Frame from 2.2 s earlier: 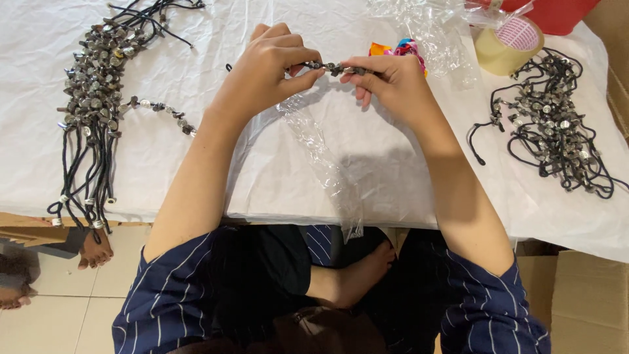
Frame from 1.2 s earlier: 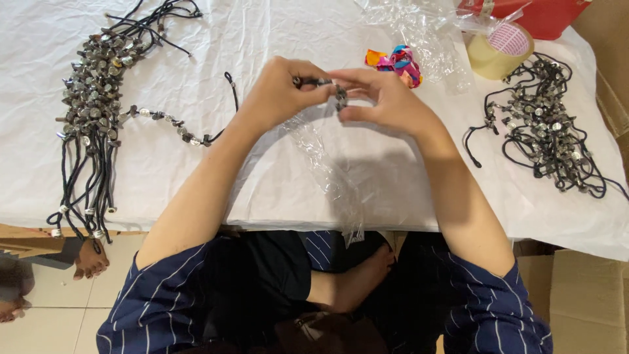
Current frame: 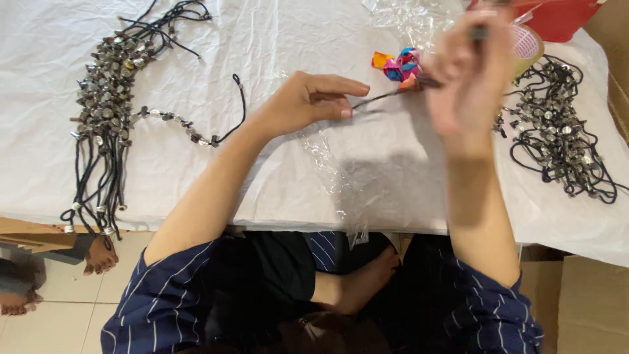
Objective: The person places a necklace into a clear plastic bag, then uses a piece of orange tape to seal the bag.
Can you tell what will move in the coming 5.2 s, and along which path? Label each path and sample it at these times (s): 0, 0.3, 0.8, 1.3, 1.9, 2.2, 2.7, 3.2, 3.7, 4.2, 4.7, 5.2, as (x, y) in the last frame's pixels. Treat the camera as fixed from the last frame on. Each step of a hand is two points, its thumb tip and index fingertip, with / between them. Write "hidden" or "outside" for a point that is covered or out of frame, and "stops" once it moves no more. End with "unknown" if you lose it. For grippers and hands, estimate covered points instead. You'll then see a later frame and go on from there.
black cord necklace with metallic beads: (429, 81) (515, 215) (464, 285) (446, 179) (374, 87) (367, 67) (389, 61) (388, 91) (371, 91) (352, 90) (367, 95) (367, 90)
narrow clear plastic bag: (327, 165) (327, 165) (315, 153) (242, 91) (248, 69) (251, 69) (295, 44) (269, 41) (270, 45) (254, 52) (250, 64) (246, 67)
left hand: (350, 114)/(364, 93) (348, 117)/(352, 111) (343, 226)/(355, 212) (320, 94)/(319, 94) (333, 71)/(334, 70) (342, 81)/(325, 80) (342, 83)/(346, 80) (324, 64)/(318, 66) (333, 71)/(328, 73) (341, 82)/(334, 73) stops
right hand: (498, 22)/(479, 21) outside/(618, 224) (474, 287)/(453, 278) (446, 173)/(436, 155) (335, 88)/(344, 69) (348, 83)/(343, 72) (368, 73)/(366, 73) (365, 87)/(372, 70) (352, 87)/(360, 85) (348, 95)/(337, 78) (346, 85)/(348, 86) (351, 83)/(351, 82)

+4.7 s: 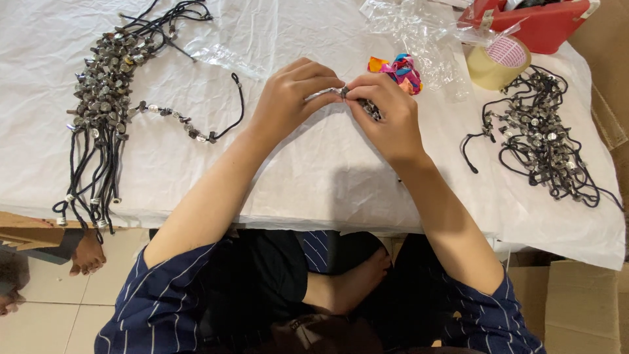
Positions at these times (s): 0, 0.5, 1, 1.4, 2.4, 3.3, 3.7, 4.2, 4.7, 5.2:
black cord necklace with metallic beads: (368, 105) (368, 101) (365, 102) (346, 94) (351, 92) (338, 98) (340, 94) (337, 93) (334, 91) (334, 98)
narrow clear plastic bag: (254, 72) (249, 74) (247, 86) (246, 83) (245, 89) (242, 86) (250, 88) (248, 88) (247, 87) (248, 94)
left hand: (343, 95)/(342, 86) (341, 92)/(339, 83) (345, 100)/(345, 93) (348, 108)/(346, 89) (342, 101)/(343, 82) (339, 103)/(339, 85) (342, 102)/(341, 84) (343, 99)/(342, 86) (342, 97)/(340, 84) (344, 103)/(345, 91)
right hand: (348, 95)/(349, 96) (352, 93)/(352, 93) (350, 98)/(353, 90) (353, 93)/(356, 82) (348, 97)/(353, 86) (338, 121)/(335, 90) (346, 104)/(350, 83) (342, 103)/(360, 80) (348, 99)/(349, 86) (343, 102)/(347, 90)

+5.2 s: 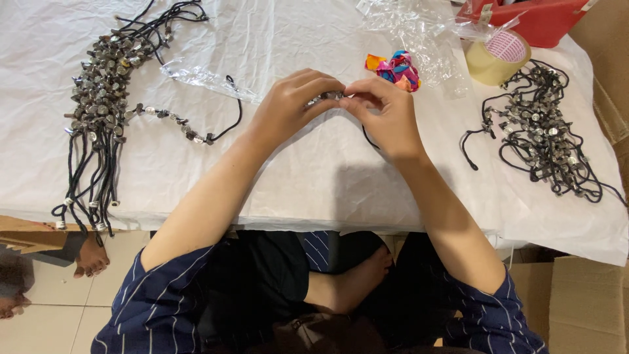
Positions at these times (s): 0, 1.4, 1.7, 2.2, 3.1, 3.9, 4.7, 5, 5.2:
left hand: (342, 101)/(343, 89) (341, 106)/(342, 95) (337, 101)/(338, 93) (336, 99)/(338, 87) (339, 103)/(340, 92) (324, 110)/(324, 99) (337, 107)/(336, 94) (334, 104)/(333, 94) (338, 109)/(334, 102)
right hand: (341, 101)/(345, 88) (344, 103)/(350, 94) (345, 100)/(346, 91) (340, 101)/(343, 80) (342, 98)/(340, 93) (342, 105)/(341, 98) (338, 101)/(336, 96) (337, 101)/(333, 98) (335, 102)/(335, 102)

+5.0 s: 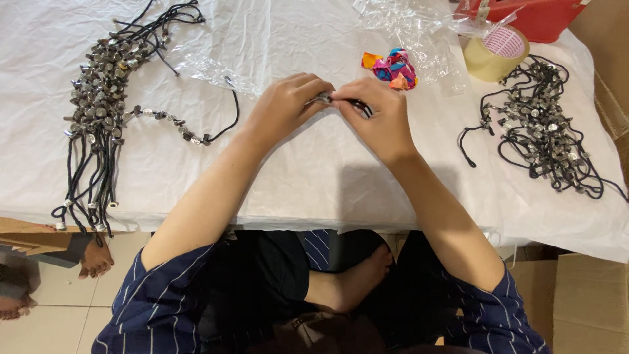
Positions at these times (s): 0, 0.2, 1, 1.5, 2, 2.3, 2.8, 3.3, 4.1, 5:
black cord necklace with metallic beads: (322, 98) (324, 103) (323, 93) (319, 101) (325, 95) (301, 70) outside (328, 69) (324, 69) (330, 85)
narrow clear plastic bag: (249, 88) (249, 89) (249, 85) (251, 85) (262, 84) (264, 66) (231, 18) (325, 145) (315, 135) (325, 152)
left hand: (331, 103)/(330, 93) (335, 107)/(331, 100) (328, 96)/(328, 91) (333, 110)/(332, 92) (334, 101)/(337, 87) (307, 62)/(321, 54) outside unknown
right hand: (333, 99)/(329, 96) (332, 100)/(331, 100) (339, 98)/(335, 95) (331, 102)/(327, 102) (341, 91)/(340, 91) (366, 73)/(363, 65) (376, 67)/(370, 69) (308, 143)/(289, 134) (323, 93)/(319, 81) (321, 95)/(325, 95)

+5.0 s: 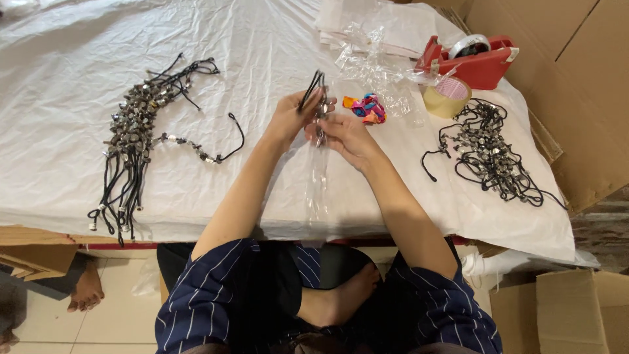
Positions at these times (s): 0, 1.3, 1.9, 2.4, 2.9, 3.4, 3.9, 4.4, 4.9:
black cord necklace with metallic beads: (320, 113) (328, 142) (308, 121) (311, 124) (316, 122) (319, 125) (305, 131) (319, 143) (322, 145)
narrow clear plastic bag: (317, 165) (303, 184) (300, 172) (303, 176) (320, 173) (327, 171) (306, 181) (297, 182) (301, 186)
left hand: (330, 89)/(332, 100) (340, 121)/(342, 134) (318, 96)/(314, 95) (311, 91)/(318, 92) (307, 90)/(319, 91) (314, 92)/(319, 99) (312, 93)/(315, 103) (333, 113)/(340, 119) (338, 117)/(344, 124)
right hand: (314, 121)/(317, 122) (345, 110)/(347, 106) (311, 118)/(312, 120) (320, 110)/(302, 114) (323, 108)/(303, 113) (320, 112)/(313, 116) (312, 121)/(313, 124) (339, 93)/(338, 100) (345, 101)/(347, 101)

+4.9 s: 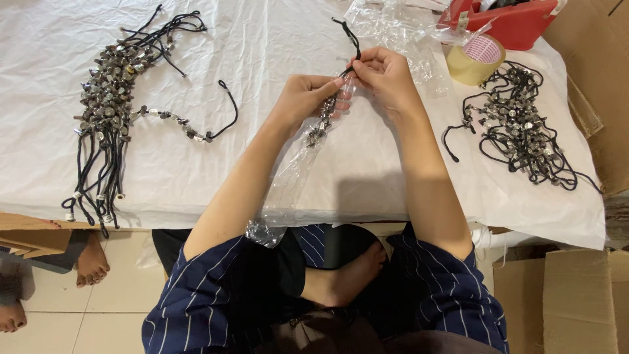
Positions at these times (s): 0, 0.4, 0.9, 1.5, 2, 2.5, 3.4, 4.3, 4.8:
black cord necklace with metallic beads: (324, 116) (325, 120) (285, 81) (256, 46) (265, 6) (279, 11) (280, 28) (296, 62) (305, 43)
narrow clear plastic bag: (300, 164) (301, 169) (280, 126) (260, 96) (277, 56) (283, 49) (283, 37) (295, 53) (306, 27)
left hand: (343, 82)/(350, 90) (348, 86)/(349, 99) (292, 19)/(299, 22) outside outside (199, 24)/(174, 44) outside unknown
right hand: (351, 62)/(354, 61) (349, 72)/(347, 71) (370, 38)/(363, 41) (271, 121)/(263, 78) (287, 80)/(283, 76) (287, 82)/(282, 79) (289, 85)/(284, 79) outside outside

